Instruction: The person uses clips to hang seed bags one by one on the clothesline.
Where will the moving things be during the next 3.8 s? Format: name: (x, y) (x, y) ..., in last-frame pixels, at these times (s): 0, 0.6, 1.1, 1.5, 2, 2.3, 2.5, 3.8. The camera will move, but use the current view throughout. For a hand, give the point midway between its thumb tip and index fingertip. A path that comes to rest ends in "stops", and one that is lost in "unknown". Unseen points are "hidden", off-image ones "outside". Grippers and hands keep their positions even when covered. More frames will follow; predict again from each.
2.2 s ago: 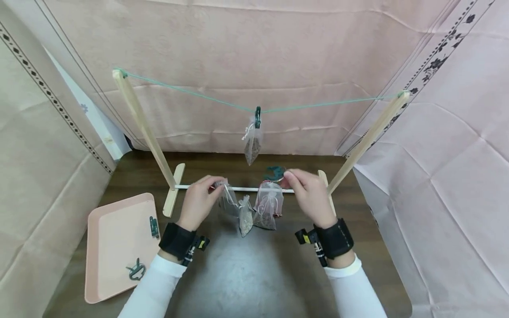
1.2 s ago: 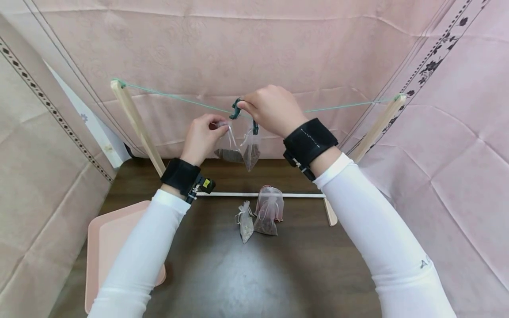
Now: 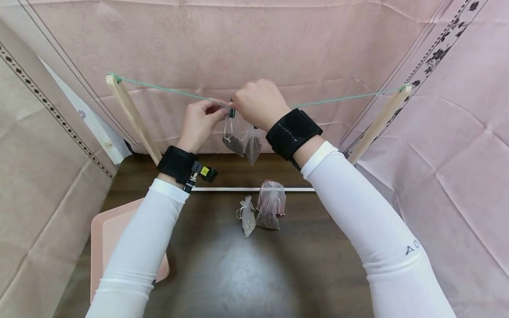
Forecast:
green plastic clip: (232, 110) (234, 110) (233, 112) (232, 116) (234, 116) (233, 114) (233, 112) (239, 121)
left hand: (228, 107) (227, 111) (227, 113) (227, 116) (228, 118) (227, 118) (227, 116) (204, 181)
right hand: (234, 106) (234, 106) (234, 107) (234, 113) (234, 120) (233, 123) (233, 122) (274, 181)

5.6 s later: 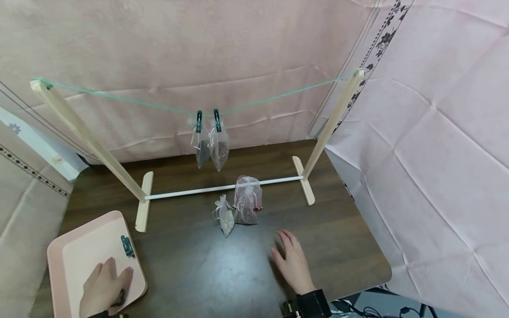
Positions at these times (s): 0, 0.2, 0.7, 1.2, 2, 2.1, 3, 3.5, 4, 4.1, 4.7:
green plastic clip: (125, 245) (125, 245) (125, 245) (125, 247) (115, 256) (112, 255) (112, 260) (112, 263) (122, 254) (128, 250) (199, 243)
left hand: (119, 265) (123, 257) (126, 250) (127, 248) (118, 259) (115, 258) unknown
right hand: (273, 240) (274, 240) (274, 242) (272, 242) (273, 241) (273, 241) (268, 237) (264, 237) (263, 233) (261, 232) (234, 231)

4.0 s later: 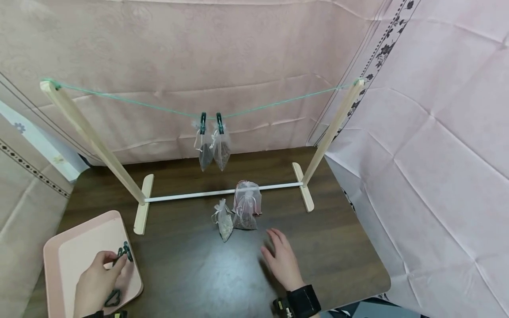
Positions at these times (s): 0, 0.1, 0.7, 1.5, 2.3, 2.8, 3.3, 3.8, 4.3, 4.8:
green plastic clip: (120, 255) (125, 251) (198, 246) (215, 248) (219, 250) (221, 253) (222, 250) (224, 249) (244, 248) (255, 249)
left hand: (119, 256) (126, 252) (200, 245) (217, 249) (219, 253) (220, 254) (221, 252) (222, 252) (215, 226) (217, 215)
right hand: (262, 238) (260, 237) (232, 235) (222, 240) (220, 246) (220, 253) (225, 252) (228, 252) (246, 250) (257, 253)

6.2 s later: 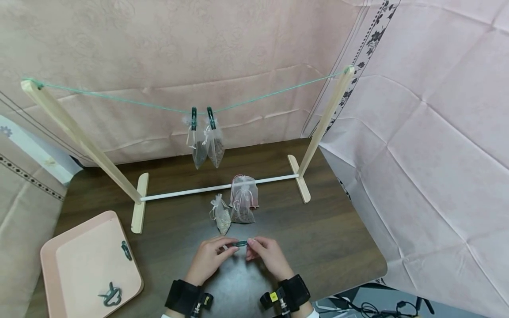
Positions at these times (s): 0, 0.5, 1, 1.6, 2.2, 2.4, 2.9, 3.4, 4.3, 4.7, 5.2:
green plastic clip: (236, 245) (238, 245) (237, 245) (258, 237) (265, 239) (266, 239) (266, 232) (269, 210) (270, 147) (265, 121) (258, 103)
mesh bag of pale seeds: (221, 216) (221, 216) (221, 216) (221, 216) (223, 216) (223, 215) (221, 208) (225, 206) (251, 154) (251, 143) (248, 135)
left hand: (237, 246) (236, 246) (236, 245) (224, 215) (216, 202) (216, 204) (216, 204) (221, 198) (247, 136) (250, 115) (246, 106)
right hand: (245, 244) (245, 246) (245, 246) (263, 241) (270, 243) (271, 243) (272, 237) (275, 213) (277, 152) (274, 124) (268, 104)

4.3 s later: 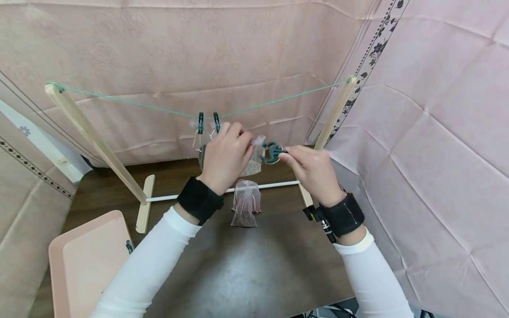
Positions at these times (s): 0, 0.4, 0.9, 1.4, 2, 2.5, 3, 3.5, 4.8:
green plastic clip: (273, 153) (268, 127) (262, 110) (256, 110) (251, 116) (250, 122) (250, 121) (250, 121) (250, 117)
mesh bag of pale seeds: (254, 159) (254, 148) (251, 141) (247, 139) (242, 142) (242, 145) (244, 142) (244, 142) (246, 136)
left hand: (250, 142) (253, 121) (250, 113) (247, 113) (244, 116) (243, 118) (242, 119) (241, 120) (126, 227)
right hand: (278, 157) (276, 131) (270, 112) (264, 110) (258, 117) (258, 123) (256, 128) (255, 128) (281, 205)

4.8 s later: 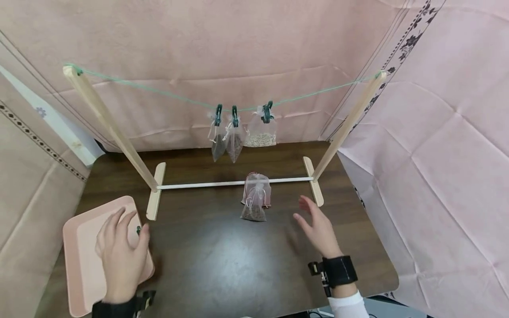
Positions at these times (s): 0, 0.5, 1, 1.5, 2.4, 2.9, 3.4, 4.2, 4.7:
green plastic clip: (138, 231) (138, 231) (138, 231) (138, 231) (143, 232) (139, 236) (142, 228) (215, 220) (233, 228)
left hand: (140, 220) (124, 254) (138, 256) (142, 242) (138, 236) (131, 237) (137, 227) (208, 218) (227, 221)
right hand: (296, 205) (294, 228) (296, 240) (298, 241) (293, 240) (292, 240) (290, 235) (247, 224) (232, 225)

